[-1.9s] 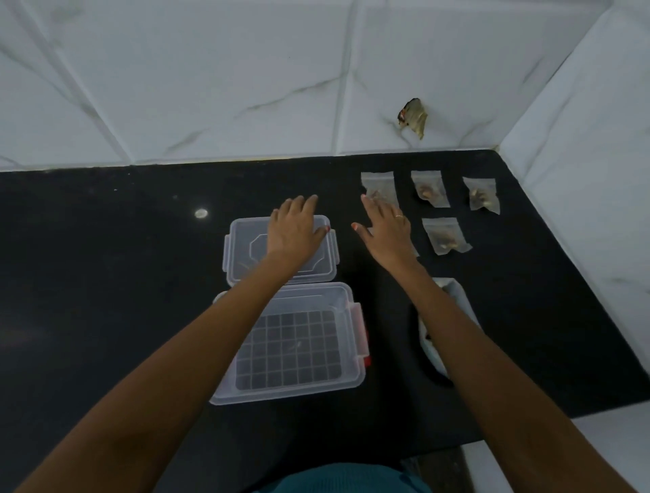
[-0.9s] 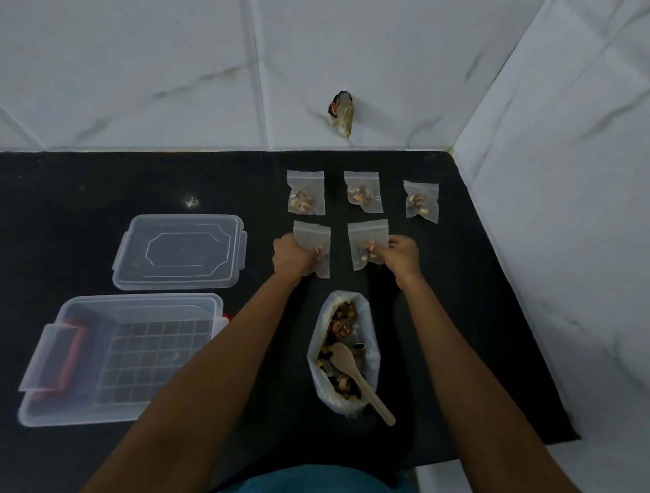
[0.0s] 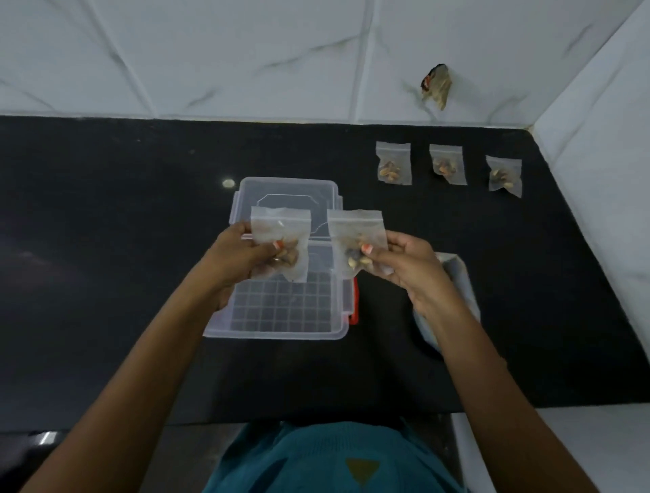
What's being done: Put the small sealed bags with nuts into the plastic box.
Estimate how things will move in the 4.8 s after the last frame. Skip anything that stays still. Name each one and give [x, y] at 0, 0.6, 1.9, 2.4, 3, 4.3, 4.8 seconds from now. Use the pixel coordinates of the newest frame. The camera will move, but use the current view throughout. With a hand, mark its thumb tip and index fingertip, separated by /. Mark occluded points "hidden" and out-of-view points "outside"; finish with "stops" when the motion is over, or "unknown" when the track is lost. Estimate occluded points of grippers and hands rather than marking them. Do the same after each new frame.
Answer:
small clear zip bag of nuts: [281, 244] [268, 295] [276, 299] [252, 294] stops
small clear zip bag of nuts: [357, 242] [303, 284] [303, 302] [312, 306] stops
small clear zip bag of nuts: [448, 165] [448, 165] [448, 165] [448, 165] [449, 165] [412, 211] [262, 277]
small clear zip bag of nuts: [505, 176] [505, 176] [505, 176] [505, 176] [505, 174] [453, 208] [341, 269]
left hand: [283, 243]/[274, 230] [261, 290]/[262, 260] [272, 284]/[262, 266] [373, 217]/[365, 186] [450, 170]/[430, 162] [410, 208]/[402, 200] [257, 264]/[256, 269]
right hand: [361, 246]/[363, 234] [305, 281]/[307, 274] [294, 284]/[293, 273] [400, 217]/[408, 189] [510, 181]/[519, 175] [452, 203]/[448, 199] [329, 265]/[351, 246]

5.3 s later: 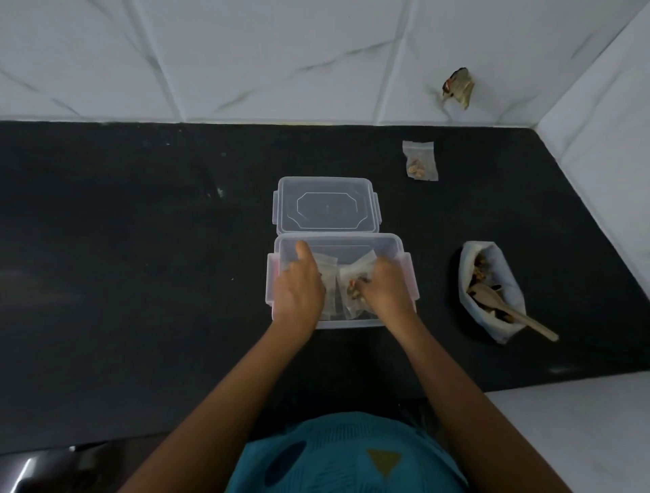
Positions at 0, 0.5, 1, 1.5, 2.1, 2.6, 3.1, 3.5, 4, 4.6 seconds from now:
small clear zip bag of nuts: [324, 285] [328, 289] [327, 289] [313, 294] stops
small clear zip bag of nuts: [357, 284] [353, 288] [356, 291] [369, 289] stops
small clear zip bag of nuts: [420, 161] [420, 161] [420, 161] [420, 161] [419, 161] [427, 154] [419, 182] [373, 250] [336, 284] [332, 291]
left hand: [311, 263]/[298, 244] [323, 277]/[321, 250] [329, 277]/[318, 260] [390, 189]/[379, 164] [406, 163]/[395, 164] [418, 162]/[419, 160] [406, 192]/[408, 188] [354, 265]/[357, 258] [297, 290]/[296, 264] [303, 277]/[297, 246]
right hand: [360, 273]/[364, 267] [367, 267]/[368, 258] [356, 280]/[355, 263] [407, 196]/[411, 176] [427, 161]/[439, 157] [432, 156]/[441, 149] [429, 182]/[432, 173] [380, 259]/[391, 235] [340, 283]/[349, 262] [333, 294]/[332, 275]

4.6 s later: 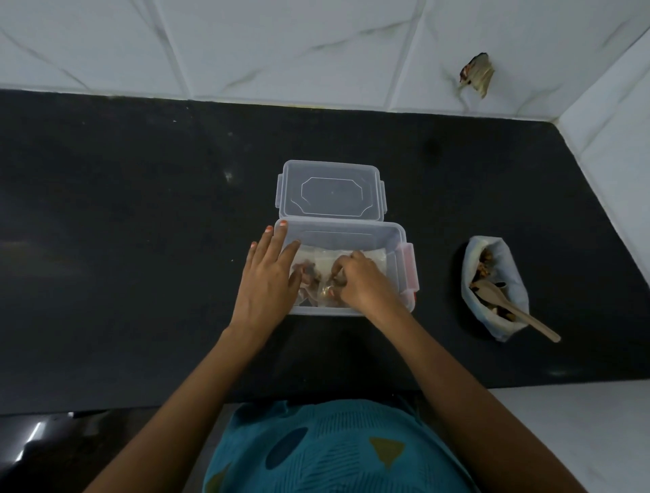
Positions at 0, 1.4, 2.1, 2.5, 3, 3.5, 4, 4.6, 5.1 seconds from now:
clear plastic lid: [331, 190] [333, 185] [345, 216] [343, 263] [341, 265] [340, 265] [341, 268] [344, 268] [338, 265]
left hand: [302, 262]/[297, 230] [284, 182]/[280, 176] [278, 207]/[270, 198] [276, 254]/[267, 243] [277, 233]/[259, 231] [278, 234]/[261, 227] [280, 279]/[266, 267] [315, 255]/[295, 214] [337, 251]/[323, 211]
right hand: [332, 281]/[332, 262] [383, 190]/[385, 193] [411, 221]/[415, 218] [408, 262]/[413, 257] [413, 230]/[412, 229] [393, 231]/[404, 233] [402, 276]/[405, 264] [384, 244]/[400, 214] [363, 242]/[374, 211]

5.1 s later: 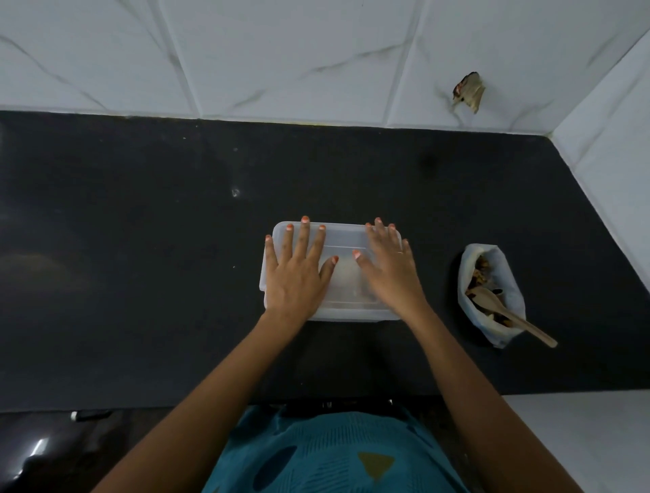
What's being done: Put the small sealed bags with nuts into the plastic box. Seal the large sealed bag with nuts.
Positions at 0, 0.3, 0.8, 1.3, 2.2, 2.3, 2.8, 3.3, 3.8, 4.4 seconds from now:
clear plastic box with red latches: [335, 282] [335, 282] [335, 282] [335, 282] [335, 282] [335, 282] [335, 282] [337, 279] [338, 196] [340, 166]
clear plastic lid: [334, 269] [336, 271] [335, 271] [334, 271] [337, 270] [337, 270] [338, 271] [337, 270] [339, 178] [341, 146]
left hand: [333, 256]/[320, 218] [368, 261]/[355, 221] [374, 268]/[357, 224] [366, 260]/[354, 225] [261, 256]/[272, 258] [275, 258]/[275, 254] [281, 258]/[265, 241] [281, 265]/[269, 249] [288, 173]/[279, 169] [298, 140]/[290, 140]
right hand: [358, 247]/[369, 219] [392, 265]/[385, 268] [394, 261]/[395, 255] [392, 258]/[412, 233] [300, 263]/[320, 222] [300, 263]/[320, 222] [333, 251]/[335, 233] [389, 268]/[388, 256] [391, 175]/[387, 173] [383, 144]/[380, 149]

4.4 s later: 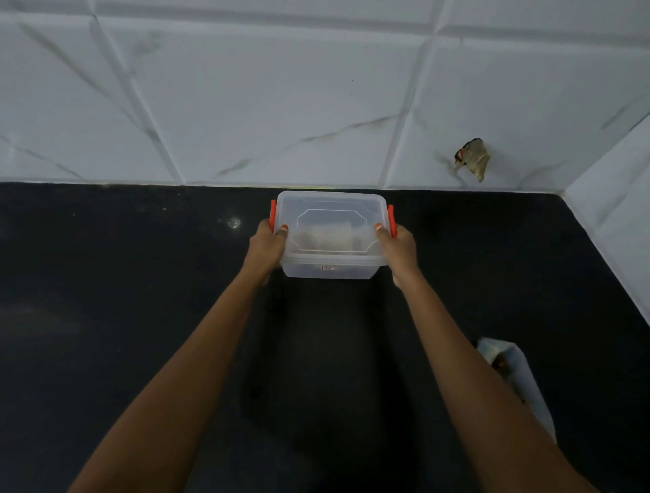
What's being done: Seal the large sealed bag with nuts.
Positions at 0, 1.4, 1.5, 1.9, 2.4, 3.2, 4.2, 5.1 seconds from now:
clear plastic box with red latches: [332, 242] [318, 242] stops
wooden spoon: hidden [556, 456] [556, 456] [575, 450] [542, 334] [433, 250] [455, 264] [455, 264]
large white bag of nuts: [516, 384] [481, 388] [479, 387] [477, 388] [480, 396] [478, 420] [474, 390] [467, 381]
left hand: [283, 224]/[275, 219] [489, 403]/[481, 372] [484, 399]/[478, 371] [482, 396]/[470, 368] [485, 378]/[472, 365] [473, 371]/[464, 362] [508, 342]/[497, 331] [454, 369]/[442, 359]
right hand: [378, 224]/[376, 226] [542, 445]/[543, 428] [544, 448]/[542, 432] [564, 444]/[560, 438] [534, 337]/[529, 329] [428, 251]/[430, 255] [545, 449]/[558, 459] [563, 415]/[553, 400]

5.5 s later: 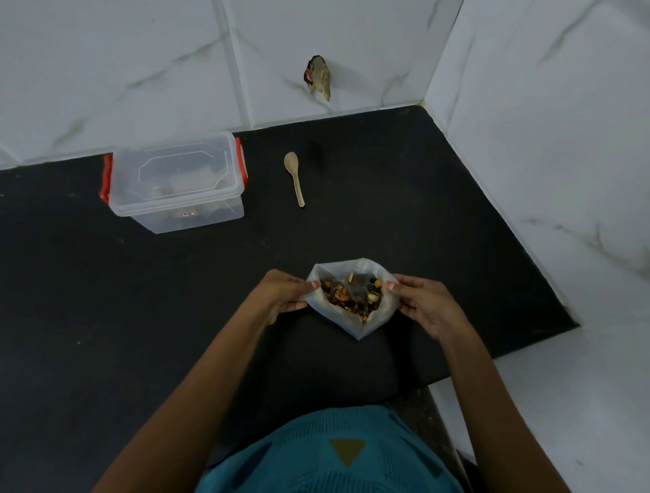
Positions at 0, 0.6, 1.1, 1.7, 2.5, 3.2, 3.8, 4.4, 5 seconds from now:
large white bag of nuts: [352, 296] [361, 284] [359, 286] [360, 307] [353, 288] [360, 300] [365, 304] [369, 288] [366, 287]
left hand: [318, 286]/[315, 288] [304, 267]/[307, 263] [305, 269]/[304, 266] [303, 323]/[316, 303] [293, 277]/[294, 273] [298, 294]/[311, 285] [307, 294]/[312, 289] [310, 277]/[318, 272] [308, 266]/[322, 274]
right hand: [383, 285]/[384, 277] [416, 278]/[413, 271] [409, 278]/[405, 267] [418, 299]/[403, 291] [411, 294]/[415, 289] [416, 300]/[415, 291] [424, 296]/[424, 290] [421, 275]/[413, 272] [420, 277]/[411, 277]

